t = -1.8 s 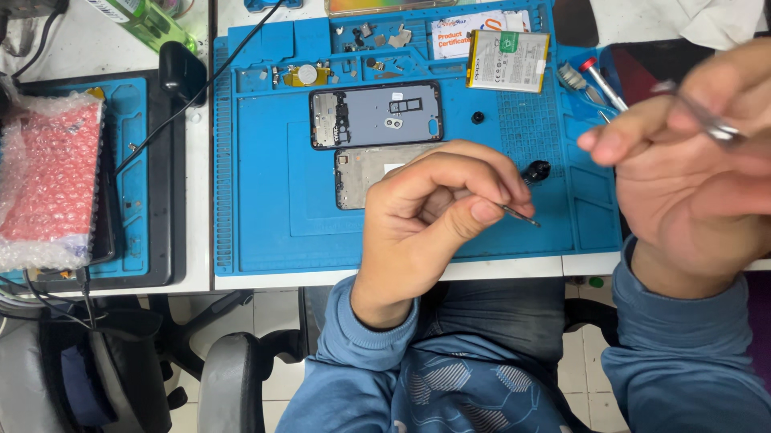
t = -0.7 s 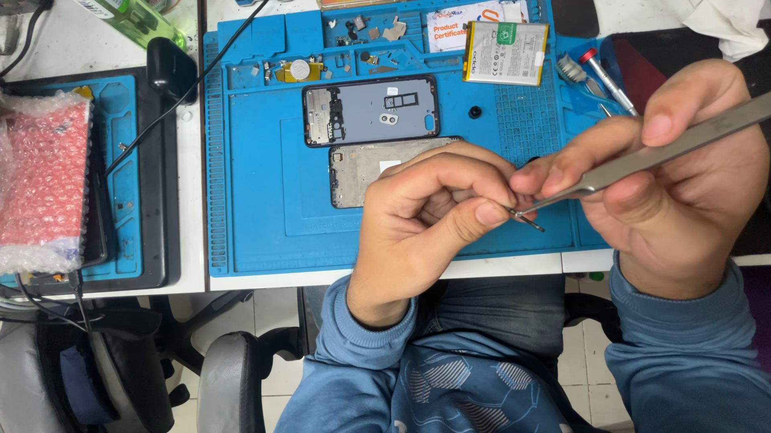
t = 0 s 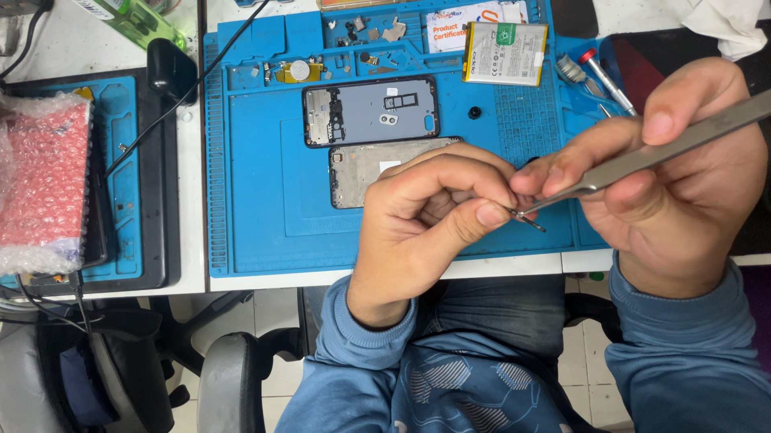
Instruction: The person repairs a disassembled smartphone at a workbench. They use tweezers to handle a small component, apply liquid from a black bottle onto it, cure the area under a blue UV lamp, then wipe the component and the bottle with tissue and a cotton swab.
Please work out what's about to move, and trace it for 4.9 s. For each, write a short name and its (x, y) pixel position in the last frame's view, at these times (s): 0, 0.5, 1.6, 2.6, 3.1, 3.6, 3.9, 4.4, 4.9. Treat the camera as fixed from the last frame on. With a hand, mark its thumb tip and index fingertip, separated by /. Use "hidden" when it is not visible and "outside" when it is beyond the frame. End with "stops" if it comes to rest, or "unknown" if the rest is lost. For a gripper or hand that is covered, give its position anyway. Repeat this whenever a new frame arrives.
straight metal tweezers: (657, 154) (657, 155) (657, 153) hidden hidden hidden outside outside (763, 123)
small thin phone component: (526, 220) (525, 218) (525, 219) (467, 182) (472, 176) (517, 211) (579, 278) (581, 270) (531, 223)
white tissue: (725, 24) (725, 24) (725, 24) (725, 24) (770, 57) outside (676, 292) (661, 275) (663, 150)
left hand: (498, 210)/(500, 210) (498, 210)/(499, 210) (497, 208)/(500, 208) (451, 180)/(445, 178) (455, 172)/(450, 171) (504, 204)/(499, 205) (556, 263)/(558, 266) (556, 258)/(556, 258) (505, 219)/(506, 220)
right hand: (633, 179)/(661, 119) (628, 177)/(664, 119) (655, 174)/(672, 129) unknown

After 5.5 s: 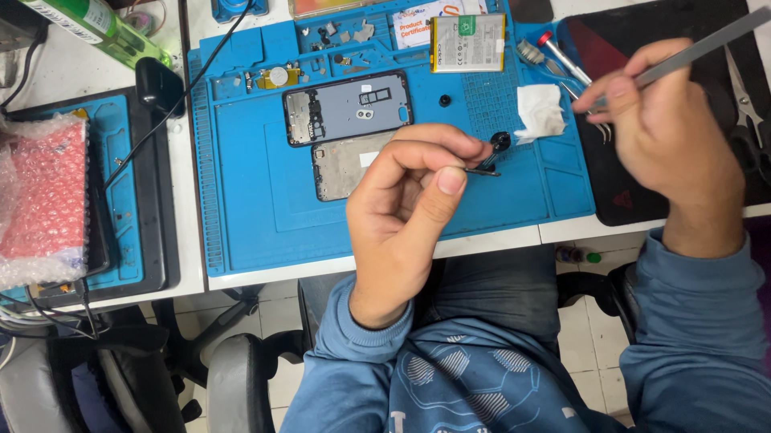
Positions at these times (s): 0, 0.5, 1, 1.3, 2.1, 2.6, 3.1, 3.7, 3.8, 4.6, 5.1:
straight metal tweezers: (675, 63) (724, 145) (661, 230) (662, 253) (651, 264) (651, 256) (651, 258) (638, 266) stops
small thin phone component: (481, 172) (497, 183) (503, 188) (504, 194) (508, 202) (511, 202) (515, 199) (519, 195) stops
left hand: (458, 177)/(460, 178) (470, 187)/(472, 184) (473, 203)/(471, 195) (475, 210)/(470, 200) (484, 218)/(476, 203) (487, 218)/(479, 202) unknown
right hand: (618, 74)/(638, 71) (695, 149)/(729, 111) (625, 234)/(636, 186) (585, 241)/(600, 195) (578, 237)/(633, 210) (598, 250)/(659, 208) (591, 245)/(652, 209) (588, 282)/(571, 226) (584, 280)/(571, 229) (578, 280)/(566, 227) (582, 274)/(572, 225)

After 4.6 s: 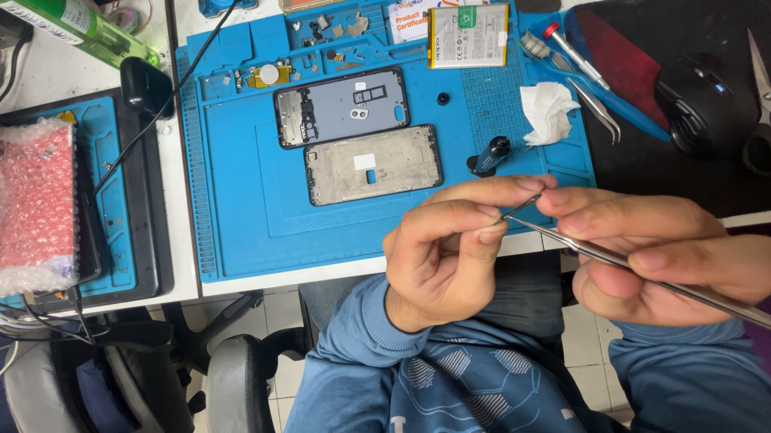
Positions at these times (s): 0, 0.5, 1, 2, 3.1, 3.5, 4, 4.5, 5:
straight metal tweezers: (644, 269) (644, 270) (644, 270) (658, 258) (658, 252) (659, 250) (659, 254) (658, 252) (660, 246)
small thin phone component: (522, 204) (522, 201) (522, 203) (515, 198) (514, 191) (516, 194) (515, 197) (514, 197) (507, 188)
left hand: (494, 224)/(485, 209) (495, 222)/(487, 207) (496, 224)/(486, 209) (479, 212)/(479, 206) (489, 212)/(481, 199) (490, 213)/(483, 201) (492, 218)/(483, 203) (493, 215)/(482, 203) (472, 202)/(476, 196)
right hand: (583, 284)/(571, 231) (588, 278)/(577, 229) (596, 289)/(573, 228) (601, 254)/(633, 217) (595, 224)/(618, 198) (585, 235)/(600, 205) (586, 246)/(597, 202) (585, 231)/(614, 200) (634, 244)/(677, 195)

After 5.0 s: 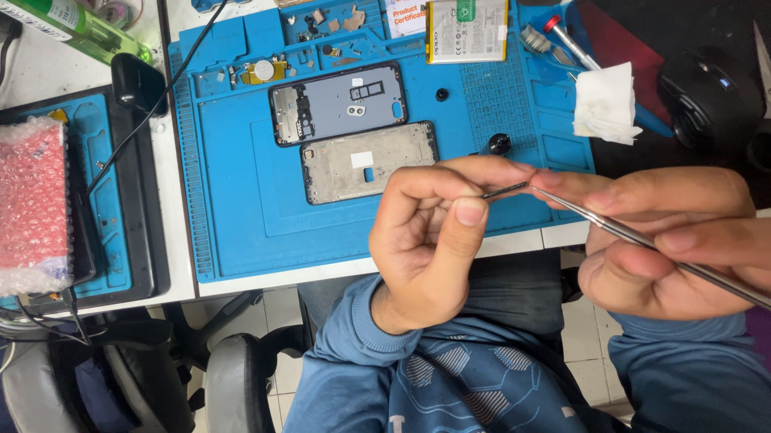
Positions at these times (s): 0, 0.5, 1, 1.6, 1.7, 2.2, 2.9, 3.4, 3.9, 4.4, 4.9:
straight metal tweezers: (660, 250) (656, 248) (655, 246) (643, 255) (643, 258) (643, 257) (643, 256) (643, 255) (649, 252) (659, 247) (657, 242)
left hand: (470, 205)/(474, 198) (478, 204)/(474, 199) (480, 205)/(475, 198) (485, 203)/(478, 198) (485, 204)/(478, 198) (488, 204)/(481, 198) (489, 203)/(482, 194) (490, 202)/(480, 195) (486, 209)/(480, 193) stops
right hand: (634, 248)/(679, 200) (586, 209)/(593, 197) (585, 213)/(631, 186) (578, 245)/(603, 205) (578, 244)/(631, 214) (571, 249)/(619, 220) (575, 245)/(608, 212) (578, 247)/(618, 220) (573, 236)/(601, 197) (626, 242)/(676, 204) (586, 214)/(589, 183)

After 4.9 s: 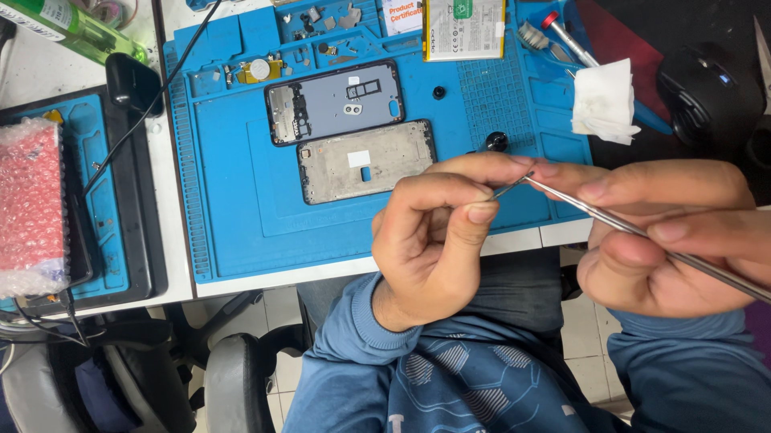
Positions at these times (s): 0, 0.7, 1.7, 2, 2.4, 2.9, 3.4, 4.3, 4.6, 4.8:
straight metal tweezers: (657, 241) (661, 240) (660, 248) (660, 247) (661, 247) (709, 202) (658, 216) (732, 91) (652, 115) (667, 118)
small thin phone component: (513, 185) (514, 186) (511, 188) (511, 188) (511, 188) (523, 201) (525, 208) (429, 158) (444, 156) (476, 167)
right hand: (585, 213)/(589, 180) (601, 209)/(596, 187) (599, 222)/(659, 204) (598, 217)/(651, 200) (608, 227)/(672, 203) (693, 241)/(711, 194) (563, 223)/(589, 203) (652, 87)/(653, 82) (606, 109)/(621, 102) (603, 114)/(621, 103)

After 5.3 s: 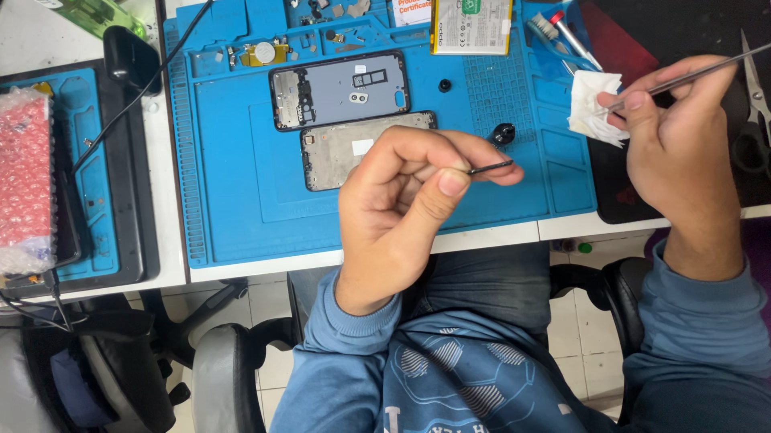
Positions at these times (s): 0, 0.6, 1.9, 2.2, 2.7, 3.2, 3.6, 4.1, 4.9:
straight metal tweezers: (687, 78) (687, 69) (638, 278) (637, 278) (637, 277) (642, 273) (641, 267) (639, 270) (662, 260)
small thin phone component: (492, 167) (497, 173) (526, 190) stops
left hand: (458, 174)/(456, 176) (464, 178)/(462, 182) (501, 209)/(488, 200) stops
right hand: (633, 87)/(664, 79) (645, 73)/(675, 69) (584, 255)/(591, 216) (601, 272)/(600, 230) (602, 270)/(593, 229) (591, 271)/(631, 242) (628, 254)/(590, 227) (617, 259)/(587, 232) (598, 236)/(678, 211)

